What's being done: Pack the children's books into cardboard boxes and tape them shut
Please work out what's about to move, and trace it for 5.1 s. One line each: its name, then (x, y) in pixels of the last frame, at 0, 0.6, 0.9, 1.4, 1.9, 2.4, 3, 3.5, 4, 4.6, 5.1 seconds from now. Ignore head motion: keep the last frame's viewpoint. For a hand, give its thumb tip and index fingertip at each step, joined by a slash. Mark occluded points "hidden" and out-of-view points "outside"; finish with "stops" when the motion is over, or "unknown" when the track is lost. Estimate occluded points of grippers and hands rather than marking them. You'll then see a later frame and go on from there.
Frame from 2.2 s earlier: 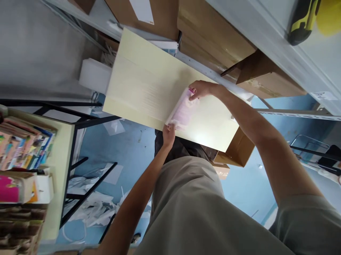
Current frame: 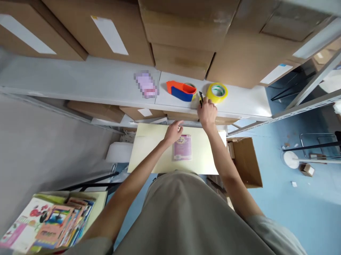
yellow and black utility knife: (201, 100) (194, 149) (180, 149) (174, 140) (173, 143) (174, 150) (174, 168) (189, 172) (208, 126) (198, 93) (202, 101)
left hand: (181, 127)/(185, 122) (176, 153)/(177, 143) (172, 152)/(174, 142) (169, 151)/(173, 140) (170, 150)/(173, 140) (172, 151)/(173, 140) (172, 152)/(173, 141) (174, 149)/(176, 141) (189, 130)/(188, 120) (182, 128)/(180, 119) (174, 155)/(174, 150)
right hand: (202, 103)/(202, 99) (192, 149)/(196, 144) (179, 151)/(182, 146) (175, 144)/(176, 139) (175, 147)/(176, 142) (175, 154)/(176, 149) (176, 171)/(175, 165) (190, 175)/(190, 168) (206, 129)/(209, 121) (197, 91)/(197, 93) (191, 150)/(193, 147)

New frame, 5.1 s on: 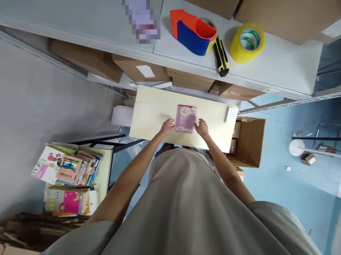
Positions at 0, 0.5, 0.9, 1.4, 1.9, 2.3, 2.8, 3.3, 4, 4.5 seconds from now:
pink children's book: (186, 119) (186, 120) (195, 122) (197, 119) (189, 116) (185, 111) (173, 119) (161, 116) (144, 106) (148, 106)
translucent white foam wrap sheet: (186, 120) (185, 121) (194, 123) (194, 122) (186, 117) (187, 112) (176, 121) (165, 118) (147, 107) (151, 108)
left hand: (175, 126)/(176, 121) (187, 128)/(189, 122) (175, 128)/(175, 120) (173, 106)/(187, 120) (182, 115)/(180, 118) (190, 128)/(192, 117) (172, 122)/(171, 118) (161, 119)/(161, 117) (141, 108)/(140, 106) (145, 108)/(139, 104)
right hand: (194, 124)/(197, 121) (191, 125)/(192, 126) (199, 126)/(203, 127) (206, 127)/(208, 127) (196, 120)/(201, 115) (185, 114)/(185, 116) (187, 115)/(180, 121) (175, 110)/(171, 115) (153, 103)/(153, 106) (158, 105)/(159, 107)

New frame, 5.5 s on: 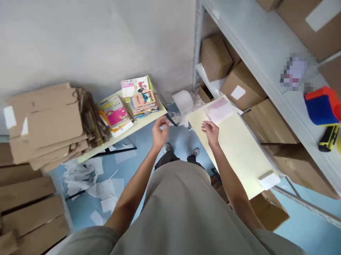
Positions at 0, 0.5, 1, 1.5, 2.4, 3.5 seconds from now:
small brown cardboard box: (53, 122) (53, 122) (54, 124) (53, 121) (163, 125) (238, 150)
left hand: (168, 122)/(166, 117) (78, 139)/(75, 138) (55, 155)/(58, 152) (51, 144)/(58, 144) (134, 126)/(147, 123) (228, 140)/(232, 127)
right hand: (203, 122)/(203, 123) (109, 125)/(118, 125) (68, 135)/(80, 135) (60, 131)/(73, 132) (203, 142)/(216, 136) (248, 167)/(254, 164)

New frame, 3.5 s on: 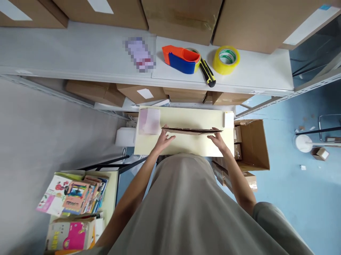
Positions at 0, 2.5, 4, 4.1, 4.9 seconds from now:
small brown cardboard box: (191, 131) (191, 132) (189, 138) stops
left hand: (176, 136)/(169, 123) (172, 130)/(174, 128) (172, 136)/(171, 134) (173, 136)/(172, 133) (178, 137)/(176, 136)
right hand: (207, 135)/(210, 126) (208, 126)/(204, 121) (206, 137)/(202, 135) (205, 137)/(203, 135) (202, 135)/(203, 135)

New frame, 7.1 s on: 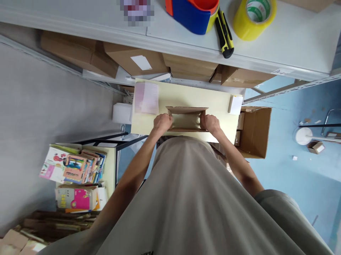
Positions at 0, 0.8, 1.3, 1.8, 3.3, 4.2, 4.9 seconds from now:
left hand: (170, 116)/(168, 121) (171, 115)/(168, 120) (172, 119)/(170, 123) (175, 134)/(162, 104) (175, 130)/(177, 120) (174, 137)/(180, 125) (170, 125)/(177, 114)
right hand: (202, 116)/(204, 122) (204, 116)/(205, 123) (201, 123)/(203, 127) (202, 137)/(202, 120) (197, 131)/(196, 123) (198, 135)/(193, 122) (196, 127)/(192, 112)

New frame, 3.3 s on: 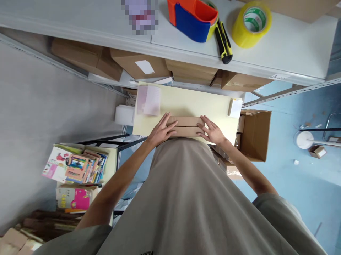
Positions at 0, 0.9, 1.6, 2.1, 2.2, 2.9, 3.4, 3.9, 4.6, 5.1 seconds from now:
small brown cardboard box: (186, 127) (186, 126) (185, 115) (186, 114) (186, 115) (182, 112) stops
orange and blue tape dispenser: (193, 19) (193, 19) (193, 19) (193, 19) (193, 19) (193, 19) (187, 18) (169, 91) (159, 114) (157, 116)
left hand: (175, 131)/(178, 122) (175, 138)/(181, 126) (172, 126)/(178, 116) (174, 126)/(179, 116) (174, 125)/(179, 116) (177, 101)/(181, 94) (168, 51)/(173, 43) (162, 107)/(164, 108) (140, 97)/(152, 104) (138, 103)/(149, 105)
right hand: (198, 133)/(196, 125) (199, 137)/(193, 124) (197, 129)/(192, 115) (199, 126)/(193, 114) (199, 127)/(193, 115) (195, 100)/(190, 86) (181, 30)/(191, 23) (161, 102)/(172, 102) (167, 125)/(173, 119) (164, 128)/(172, 121)

